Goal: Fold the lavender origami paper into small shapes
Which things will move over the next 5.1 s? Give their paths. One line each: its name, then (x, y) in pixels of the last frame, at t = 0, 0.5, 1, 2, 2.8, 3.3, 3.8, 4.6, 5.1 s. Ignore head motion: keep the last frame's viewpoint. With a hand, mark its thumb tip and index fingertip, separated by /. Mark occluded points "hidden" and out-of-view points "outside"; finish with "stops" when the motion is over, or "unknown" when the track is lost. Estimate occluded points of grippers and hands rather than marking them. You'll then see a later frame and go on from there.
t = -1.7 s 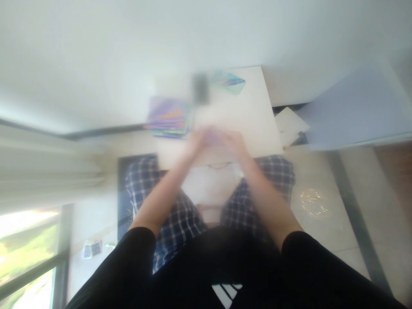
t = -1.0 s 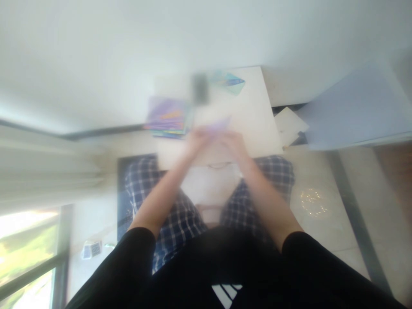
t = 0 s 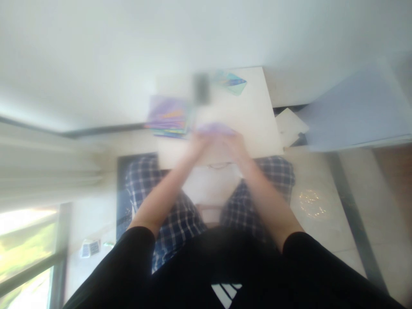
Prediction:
lavender origami paper: (216, 130) (213, 131) (213, 131) (212, 134) (212, 133) (217, 137) (218, 143) stops
left hand: (214, 135)/(212, 135) (215, 134)/(213, 135) (213, 136)/(211, 132) (213, 133)/(213, 137) (212, 135)/(212, 136) (214, 134)/(213, 137) (218, 138)/(218, 142) (217, 138)/(215, 143) (214, 132)/(213, 140)
right hand: (215, 135)/(217, 132) (222, 131)/(219, 126) (222, 132)/(219, 130) (220, 134)/(216, 136) (218, 136)/(214, 133) (219, 132)/(220, 134) (216, 143)/(219, 142) (214, 142)/(217, 142) (215, 143)/(215, 146)

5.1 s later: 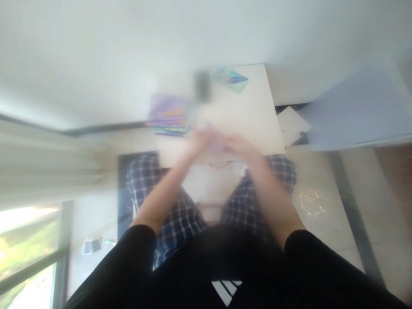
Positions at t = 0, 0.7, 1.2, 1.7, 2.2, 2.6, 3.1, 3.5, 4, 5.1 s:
lavender origami paper: (216, 141) (216, 135) (217, 141) (217, 139) (214, 133) (214, 132) (215, 135) (215, 139) (217, 142) (213, 137)
left hand: (215, 130)/(213, 138) (214, 132)/(215, 134) (216, 137)/(216, 137) (214, 136)/(214, 136) (212, 134)/(212, 130) (213, 134)/(212, 131) (212, 134)/(212, 131) (213, 131)/(211, 137) (213, 128)/(212, 140) (205, 124)/(211, 129)

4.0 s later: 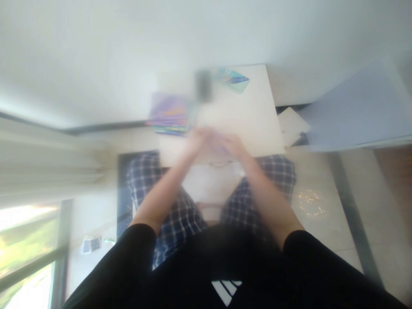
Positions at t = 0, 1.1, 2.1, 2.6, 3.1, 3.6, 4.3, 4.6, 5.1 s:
lavender origami paper: (217, 142) (213, 137) (220, 126) (216, 125) (217, 131) (216, 133) (213, 134) stops
left hand: (213, 128)/(212, 140) (205, 124)/(211, 129) (211, 131)/(212, 129) (216, 132)/(216, 128) (217, 132)/(216, 137) (217, 134)/(215, 134) (213, 132)/(212, 135) (216, 134)/(213, 136) (211, 131)/(211, 133)
right hand: (214, 135)/(215, 147) (214, 134)/(213, 145) (224, 126)/(214, 130) (216, 133)/(216, 124) (221, 132)/(221, 130) (221, 131)/(220, 131) (219, 133)/(217, 136) (221, 133)/(218, 134) (221, 136)/(214, 134)

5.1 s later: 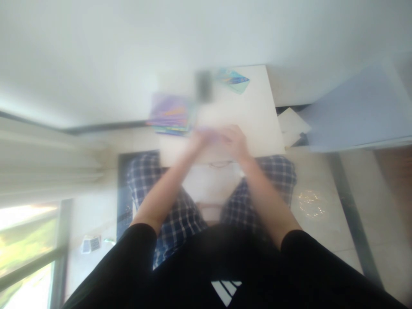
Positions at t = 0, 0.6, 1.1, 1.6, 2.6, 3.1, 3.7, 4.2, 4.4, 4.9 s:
lavender origami paper: (211, 134) (213, 133) (213, 136) (214, 138) (214, 140) (213, 137) (218, 133) (219, 140) (218, 137) (215, 133)
left hand: (211, 131)/(211, 134) (214, 131)/(212, 134) (212, 131)/(211, 135) (216, 132)/(213, 137) (213, 131)/(214, 135) (214, 133)/(211, 138) (210, 128)/(209, 128) (218, 144)/(218, 141) (216, 140)/(215, 139) (215, 138)/(215, 136)
right hand: (222, 136)/(215, 134) (219, 131)/(219, 131) (217, 133)/(219, 136) (217, 136)/(219, 141) (216, 134)/(215, 143) (218, 134)/(216, 143) (222, 133)/(224, 128) (222, 132)/(223, 117) (219, 133)/(220, 123) (223, 133)/(218, 133)

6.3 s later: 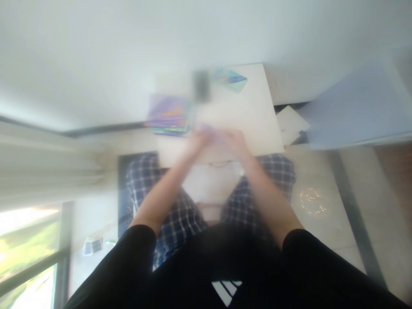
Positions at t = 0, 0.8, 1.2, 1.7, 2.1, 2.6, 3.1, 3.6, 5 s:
left hand: (211, 132)/(211, 135) (212, 133)/(209, 136) (213, 130)/(212, 135) (208, 127)/(210, 131) (209, 130)/(210, 125) (208, 127)/(209, 119) (212, 125)/(211, 122) (212, 133)/(212, 137) (211, 131)/(211, 125)
right hand: (217, 132)/(215, 135) (219, 134)/(215, 136) (218, 135)/(215, 139) (219, 135)/(216, 142) (219, 135)/(216, 142) (218, 135)/(216, 142) (219, 134)/(217, 137) (220, 131)/(218, 131) (221, 137)/(216, 127)

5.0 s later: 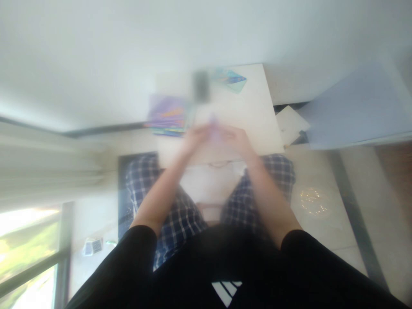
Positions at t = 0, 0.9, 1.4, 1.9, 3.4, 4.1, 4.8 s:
left hand: (211, 131)/(211, 126) (209, 129)/(210, 124) (212, 129)/(213, 124) (216, 130)/(215, 126) (214, 131)/(213, 134) (217, 134)/(214, 129) (214, 135)/(215, 136)

